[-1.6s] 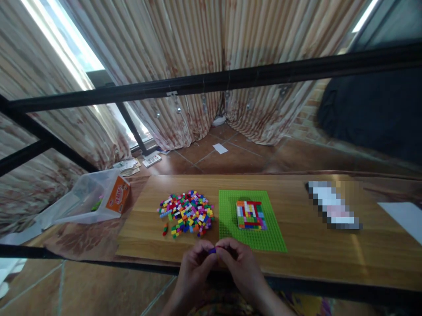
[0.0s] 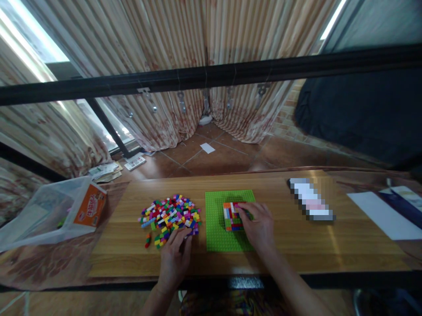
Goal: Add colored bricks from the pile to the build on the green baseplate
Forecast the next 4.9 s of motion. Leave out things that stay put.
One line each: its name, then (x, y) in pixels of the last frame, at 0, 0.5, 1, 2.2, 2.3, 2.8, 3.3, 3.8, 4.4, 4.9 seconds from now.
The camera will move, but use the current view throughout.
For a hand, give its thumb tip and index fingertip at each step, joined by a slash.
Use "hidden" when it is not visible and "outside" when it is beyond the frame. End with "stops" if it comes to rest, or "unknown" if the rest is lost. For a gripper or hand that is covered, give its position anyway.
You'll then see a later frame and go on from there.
purple brick: (189, 234) (190, 235) (190, 235) (190, 236) (189, 235) (190, 236) (190, 237) (190, 238) (190, 240) (239, 214)
left hand: (190, 237)/(194, 232) (190, 238)/(194, 232) (190, 237)/(194, 232) (190, 237)/(194, 232) (190, 237)/(194, 232) (184, 237)/(187, 232) (183, 236)/(180, 222) (183, 241)/(187, 237) (185, 241)/(188, 243) (186, 237)/(190, 234)
right hand: (238, 208)/(237, 207) (236, 211)/(233, 210) (235, 211)/(234, 211) (234, 203)/(234, 202) (234, 202)/(233, 202) (214, 221)/(210, 218) (194, 226)/(193, 222) (190, 244)/(187, 239) (189, 243)/(187, 244) (241, 218)/(239, 215)

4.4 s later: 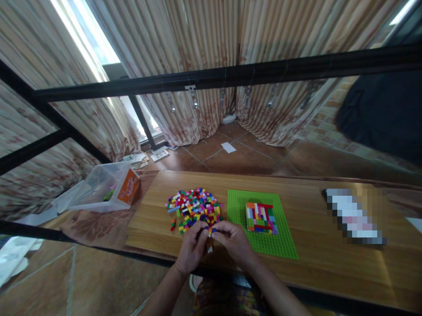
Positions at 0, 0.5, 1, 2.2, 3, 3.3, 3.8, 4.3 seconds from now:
purple brick: (213, 231) (265, 215) (264, 207) (262, 208) hidden hidden hidden hidden
small pink brick: hidden hidden hidden hidden hidden (210, 235) (217, 240) (231, 250)
left hand: (208, 230)/(210, 233) (209, 227)/(211, 225) (209, 227)/(210, 222) (210, 228)/(212, 224) (205, 243)/(206, 232) (209, 249)/(209, 234) (217, 243)/(218, 242) (230, 247)/(225, 260)
right hand: (212, 233)/(210, 233) (267, 219)/(264, 216) (270, 208)/(267, 205) (266, 205)/(264, 200) (235, 242)/(230, 239) (218, 234)/(218, 236) (220, 242)/(216, 245) (236, 252)/(233, 257)

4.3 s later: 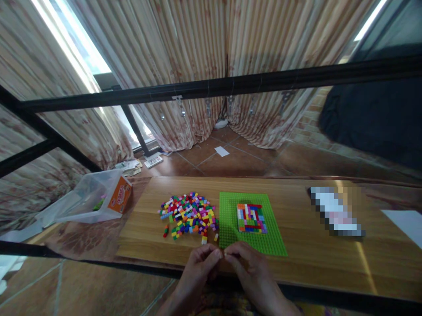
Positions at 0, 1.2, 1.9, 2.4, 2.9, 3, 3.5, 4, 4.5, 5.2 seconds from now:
small pink brick: (223, 253) (252, 210) (252, 209) (250, 208) (252, 210) (252, 210) hidden hidden hidden hidden
small white brick: hidden (204, 241) (204, 241) (204, 241) (204, 241) (203, 240) (233, 243) (238, 241) (242, 208) (243, 206)
left hand: (221, 249)/(218, 263) (200, 235)/(202, 235) (201, 236)/(203, 236) (202, 236)/(204, 235) (200, 237)/(202, 234) (204, 241)/(206, 238) (232, 245)/(235, 241) (238, 241)/(238, 240) (241, 210)/(245, 214) (242, 209)/(240, 204)
right hand: (227, 254)/(225, 259) (254, 210)/(252, 209) (254, 209)/(253, 205) (252, 208)/(252, 205) (261, 209)/(259, 206) (259, 217)/(255, 213) (239, 248)/(234, 242) (241, 246)/(238, 243) (273, 233)/(269, 231) (275, 229)/(271, 228)

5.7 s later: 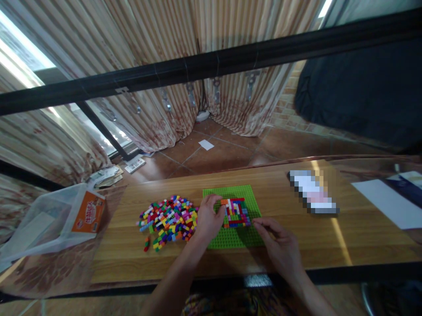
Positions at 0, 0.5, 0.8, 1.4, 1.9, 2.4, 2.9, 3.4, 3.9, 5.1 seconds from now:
small white brick: (202, 242) (202, 242) (202, 242) (202, 242) (202, 242) (202, 240) (227, 255) (234, 247) (237, 208) (233, 206)
small yellow brick: (202, 239) (202, 239) (202, 239) (202, 239) (202, 239) (212, 246) (225, 254) (228, 247) (214, 236) (209, 229)
left hand: (222, 206)/(223, 200) (222, 204)/(224, 199) (227, 202)/(229, 200) (218, 200)/(219, 198) (191, 249)/(195, 248) (201, 241)/(207, 245) (226, 260)/(230, 251) (226, 250)/(229, 246) (213, 238)/(216, 236) (208, 232)/(210, 229)
right hand: (256, 224)/(253, 223) (256, 225)/(252, 224) (254, 225)/(251, 224) (255, 232)/(252, 229) (270, 234)/(268, 229) (260, 241)/(256, 237) (229, 258)/(226, 259) (238, 248)/(233, 247) (239, 209)/(236, 209) (236, 202)/(241, 207)

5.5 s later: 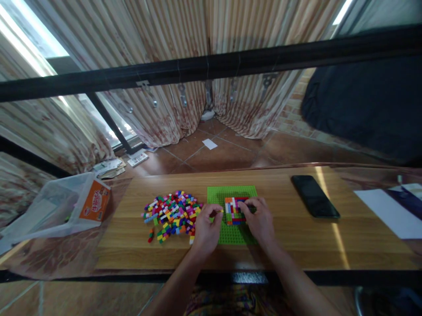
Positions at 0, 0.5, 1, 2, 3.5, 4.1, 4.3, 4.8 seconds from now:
small yellow brick: (221, 212) (220, 208) (188, 236) hidden hidden hidden hidden hidden
long light blue brick: (149, 219) (149, 219) (149, 219) hidden (149, 217) (193, 222) (227, 228) (241, 237)
left hand: (219, 213)/(223, 212) (219, 211)/(222, 210) (186, 240)/(190, 242) (160, 218)/(163, 210) (146, 223)/(149, 222) (190, 226)/(192, 223) (219, 230)/(223, 230) (238, 238)/(241, 239)
right hand: (241, 202)/(243, 207) (266, 214)/(262, 216) (263, 216)/(261, 218) (262, 220)/(261, 220) (260, 220)/(260, 220) (260, 217)/(258, 219) (262, 215)/(259, 218) (250, 240)/(244, 235)

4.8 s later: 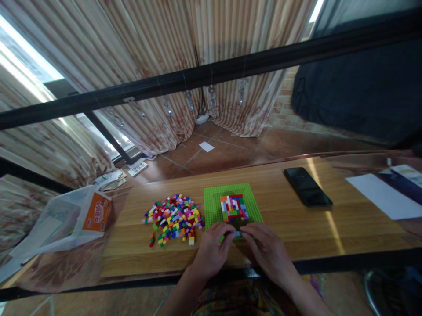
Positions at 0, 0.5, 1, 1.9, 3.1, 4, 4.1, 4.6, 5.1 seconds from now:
long light blue brick: (237, 233) (239, 204) (235, 205) stops
lime green brick: hidden hidden hidden hidden hidden hidden (154, 227) (155, 223) (213, 230)
left hand: (233, 234)/(237, 236) (224, 223)/(225, 213) (223, 225)/(226, 215) (219, 226)/(223, 217) (144, 235)/(142, 222) (157, 231)/(158, 223) (156, 230)/(159, 222) (156, 229)/(156, 221) (215, 235)/(215, 225)
right hand: (245, 235)/(239, 231) (244, 209)/(243, 207) (235, 211)/(236, 207) (249, 213)/(245, 207) (193, 245)/(191, 248) (200, 249)/(197, 250) (200, 249)/(197, 250) (205, 247)/(200, 248) (216, 241)/(209, 229)

